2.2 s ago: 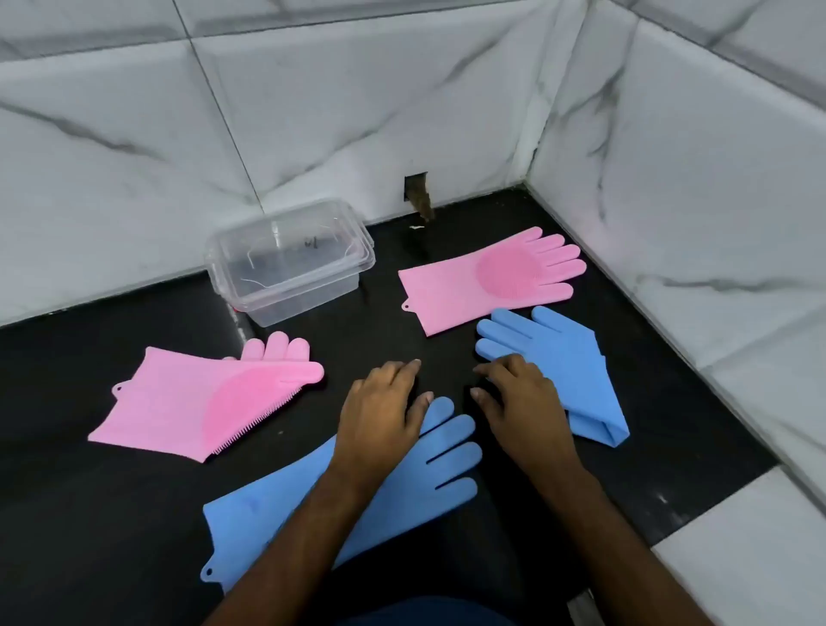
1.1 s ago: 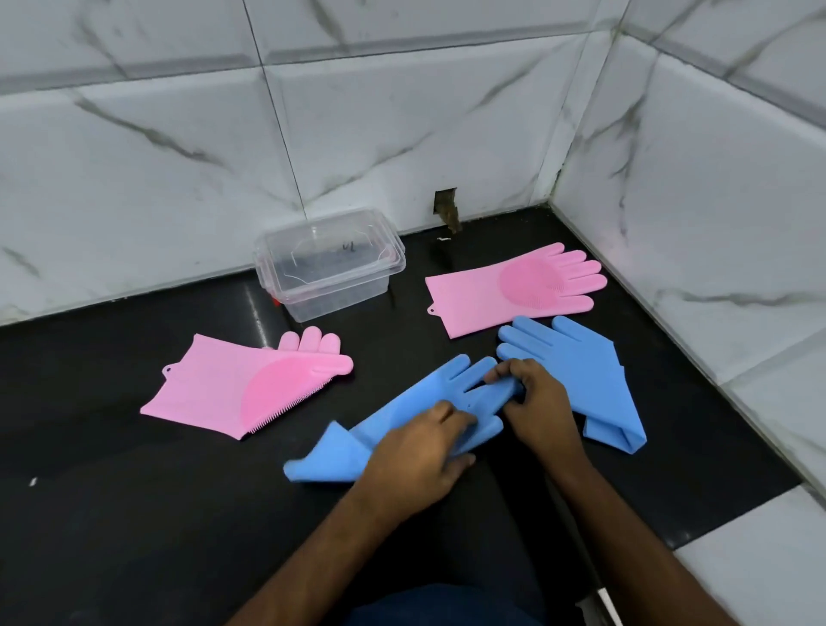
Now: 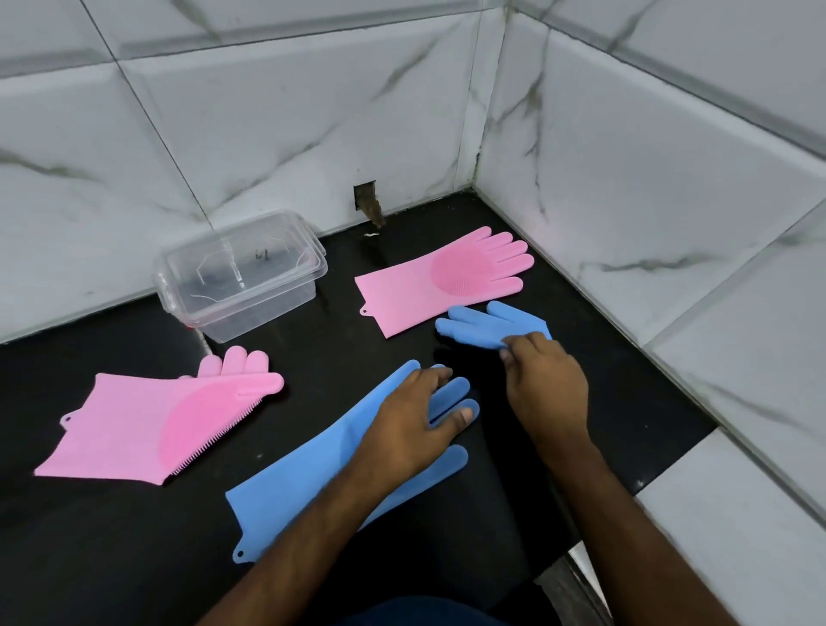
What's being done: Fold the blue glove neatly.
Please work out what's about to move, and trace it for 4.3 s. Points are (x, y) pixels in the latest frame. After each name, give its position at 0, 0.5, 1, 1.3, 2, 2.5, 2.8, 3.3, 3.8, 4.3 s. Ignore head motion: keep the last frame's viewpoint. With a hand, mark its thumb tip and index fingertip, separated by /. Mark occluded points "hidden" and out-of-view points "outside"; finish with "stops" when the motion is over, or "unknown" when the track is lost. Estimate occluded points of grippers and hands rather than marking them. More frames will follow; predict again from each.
blue silicone glove: (348, 457) (361, 475) stops
blue silicone glove: (506, 330) (438, 379) (393, 436) (400, 417) (372, 440) (355, 442) (355, 473) (355, 471) stops
left hand: (469, 405)/(448, 366) (406, 318)/(411, 313) (353, 346)/(417, 357) (382, 385)/(408, 351) (360, 402)/(391, 372) (313, 416)/(321, 425) (314, 458)/(302, 479) (318, 446)/(306, 459) (321, 443)/(300, 451) (340, 429)/(329, 414)
right hand: (511, 351)/(511, 347) (478, 282)/(456, 302) (395, 354)/(394, 350) (392, 369)/(390, 339) (376, 339)/(376, 330) (429, 333)/(428, 342) (418, 402)/(417, 410) (427, 389)/(435, 386) (435, 391)/(455, 351) (406, 413)/(421, 362)

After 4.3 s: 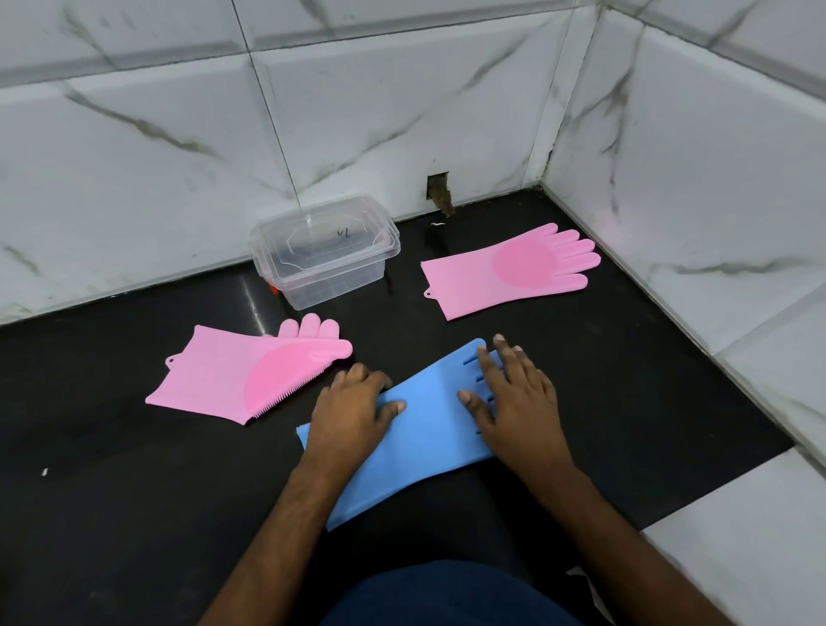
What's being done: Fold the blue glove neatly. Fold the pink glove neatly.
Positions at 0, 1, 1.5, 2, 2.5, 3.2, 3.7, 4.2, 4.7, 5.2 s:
pink silicone glove: (508, 271) (506, 263) (449, 297) (424, 304) (435, 309) stops
pink silicone glove: (246, 372) (246, 372) (246, 372) (246, 372) (240, 366) (334, 326) (418, 385) (392, 410) (320, 337) (382, 370)
left hand: (402, 397)/(391, 383) (399, 339)/(394, 314) (384, 310)/(403, 316) (344, 326)/(344, 322) (310, 358)/(322, 326) (378, 312)/(344, 297) (422, 397)/(431, 358) (407, 338)/(403, 370) (333, 304)/(323, 248) (401, 376)/(411, 357)
right hand: (466, 389)/(483, 344) (454, 312)/(446, 300) (393, 351)/(391, 357) (377, 342)/(373, 346) (323, 353)/(323, 330) (394, 315)/(407, 304) (488, 327)/(468, 316) (442, 354)/(417, 325) (370, 330)/(386, 288) (470, 323)/(444, 314)

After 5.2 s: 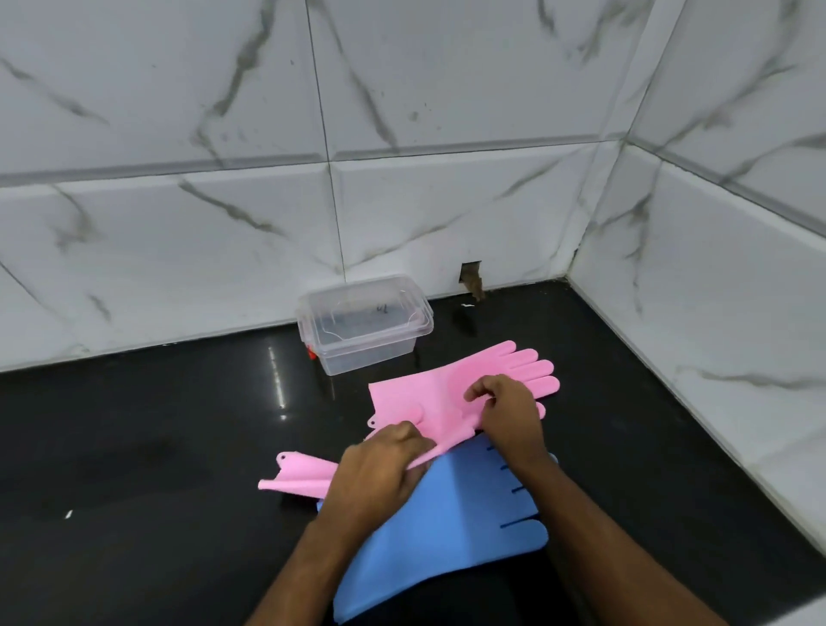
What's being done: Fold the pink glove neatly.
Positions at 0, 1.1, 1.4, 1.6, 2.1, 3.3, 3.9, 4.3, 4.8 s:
pink silicone glove: (452, 390) (452, 390) (452, 390) (452, 390) (452, 390) (452, 390) (452, 390) (462, 393) (420, 403)
pink silicone glove: (407, 445) (415, 431) (421, 408) (455, 374) (452, 398) (452, 397) (460, 393) (459, 395) (420, 399)
left hand: (426, 455)/(437, 435) (421, 413)/(432, 407) (425, 426)/(411, 407) (404, 396)/(384, 409) (371, 382)/(382, 391) (382, 394)/(375, 387) (393, 405)/(405, 367) (387, 390)/(391, 380) (337, 400)/(335, 378)
right hand: (495, 406)/(470, 394) (442, 457)/(432, 410) (474, 371)/(467, 365) (523, 320)/(521, 328) (511, 353)/(508, 355) (532, 359)/(534, 352) (488, 386)/(482, 385) (463, 422)/(457, 397) (417, 436)/(419, 408)

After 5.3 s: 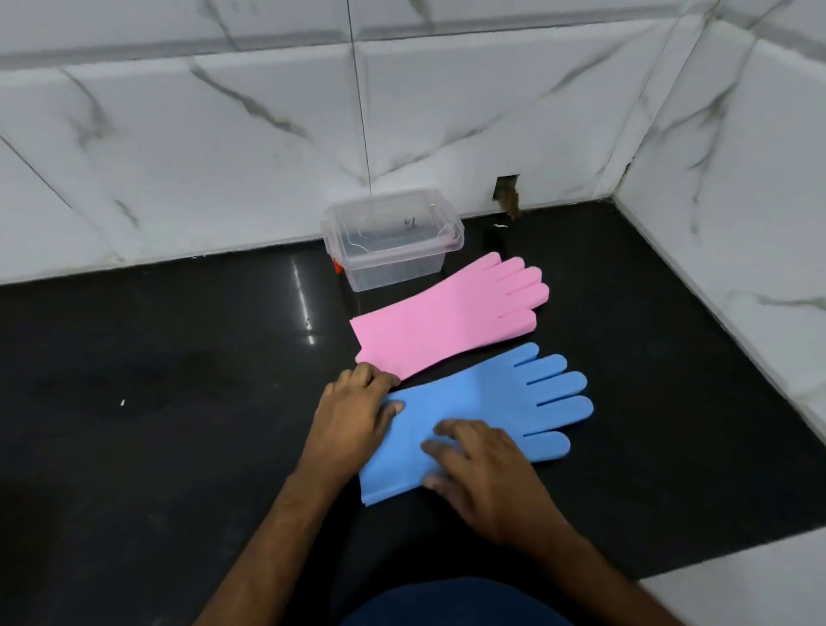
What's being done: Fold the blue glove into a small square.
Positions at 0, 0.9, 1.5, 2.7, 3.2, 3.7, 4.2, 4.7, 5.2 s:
blue silicone glove: (462, 417) (564, 387) (559, 385) (570, 392) (567, 390) (569, 385) (563, 401) (565, 397) (567, 393)
blue silicone glove: (462, 413) (564, 384) (559, 382) (570, 389) (567, 388) (570, 383) (564, 398) (566, 395) (567, 390)
left hand: (401, 400)/(397, 379) (518, 389)/(503, 382) (492, 391)/(498, 383) (533, 380)/(504, 399) (525, 393)/(510, 390) (497, 423)/(528, 398) (535, 394)/(512, 405) (540, 393)/(521, 396) (530, 433)/(545, 405)
right hand: (429, 474)/(431, 445) (601, 446)/(592, 417) (540, 485)/(546, 442) (598, 440)/(619, 421) (567, 477)/(563, 432) (555, 447)/(562, 440) (602, 418)/(608, 421) (564, 463)/(572, 428) (584, 443)/(580, 428)

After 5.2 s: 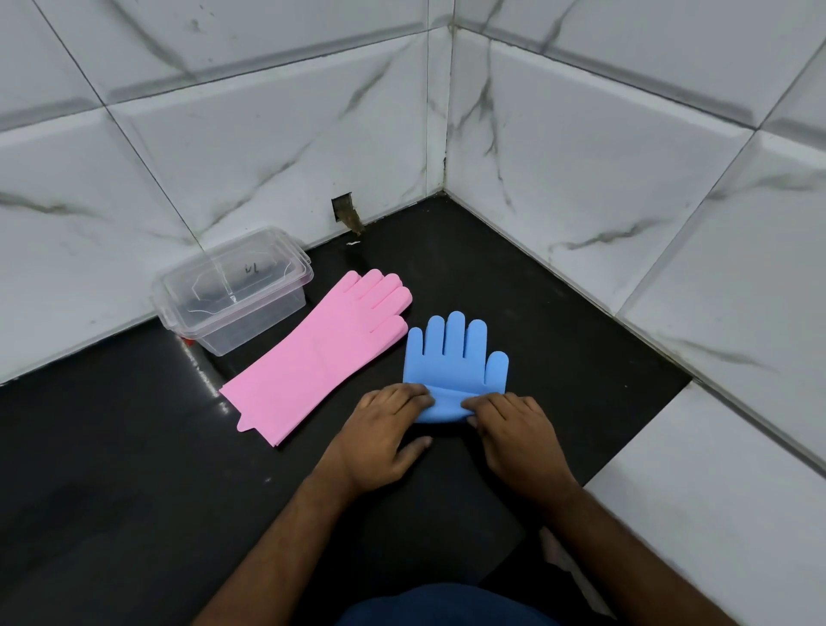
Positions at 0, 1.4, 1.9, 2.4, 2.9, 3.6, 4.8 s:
blue silicone glove: (453, 378) (450, 391) (450, 391) (451, 396) (448, 351) (446, 382) (436, 396)
blue silicone glove: (453, 376) (450, 388) (450, 389) (451, 394) (448, 351) (446, 380) (436, 393)
left hand: (425, 432)/(432, 399) (428, 368)/(418, 369) (433, 372)/(413, 331) (434, 377)/(432, 363) (408, 354)/(416, 329) (394, 392)/(419, 357) (415, 391)/(414, 350)
right hand: (472, 421)/(467, 408) (475, 382)/(478, 352) (467, 389)/(462, 363) (460, 395)/(459, 360) (461, 381)/(452, 363) (497, 317)/(499, 313) (436, 401)/(440, 354)

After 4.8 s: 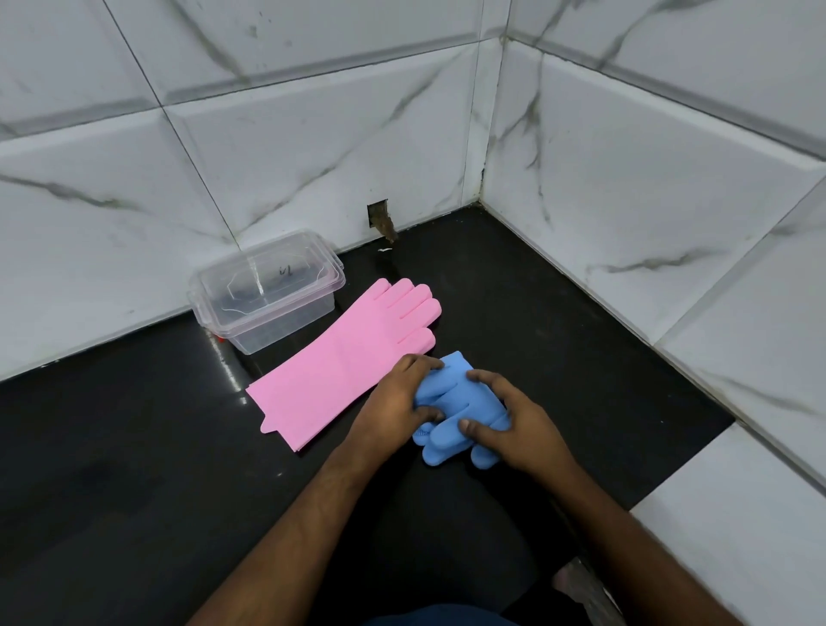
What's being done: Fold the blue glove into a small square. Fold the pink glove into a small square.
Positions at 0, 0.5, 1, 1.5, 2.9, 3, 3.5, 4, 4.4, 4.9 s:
blue silicone glove: (460, 413) (468, 369) (489, 372) (467, 369) (482, 375) stops
blue silicone glove: (460, 410) (468, 369) (489, 372) (467, 369) (482, 375) stops
pink silicone glove: (345, 360) (345, 360) (345, 360) (345, 360) (353, 355) (346, 361) (352, 387) (362, 401) (369, 408) (375, 435)
pink silicone glove: (345, 358) (345, 358) (345, 358) (345, 358) (353, 352) (346, 359) (351, 385) (362, 398) (369, 405) (374, 432)
left hand: (439, 408)/(442, 366) (465, 379)/(453, 343) (481, 376)/(469, 336) (421, 358)/(410, 327) (291, 377)/(280, 380) (288, 390)/(280, 393) (305, 445)/(290, 426) (294, 484)/(330, 434) (343, 470)/(343, 477) (346, 459)/(335, 477)
right hand: (462, 422)/(469, 373) (485, 376)/(488, 344) (520, 342)/(510, 328) (445, 355)/(453, 325) (363, 402)/(345, 381) (369, 401)/(344, 380) (385, 490)/(353, 436) (397, 464)/(382, 454) (401, 439)/(403, 439) (404, 443)/(406, 421)

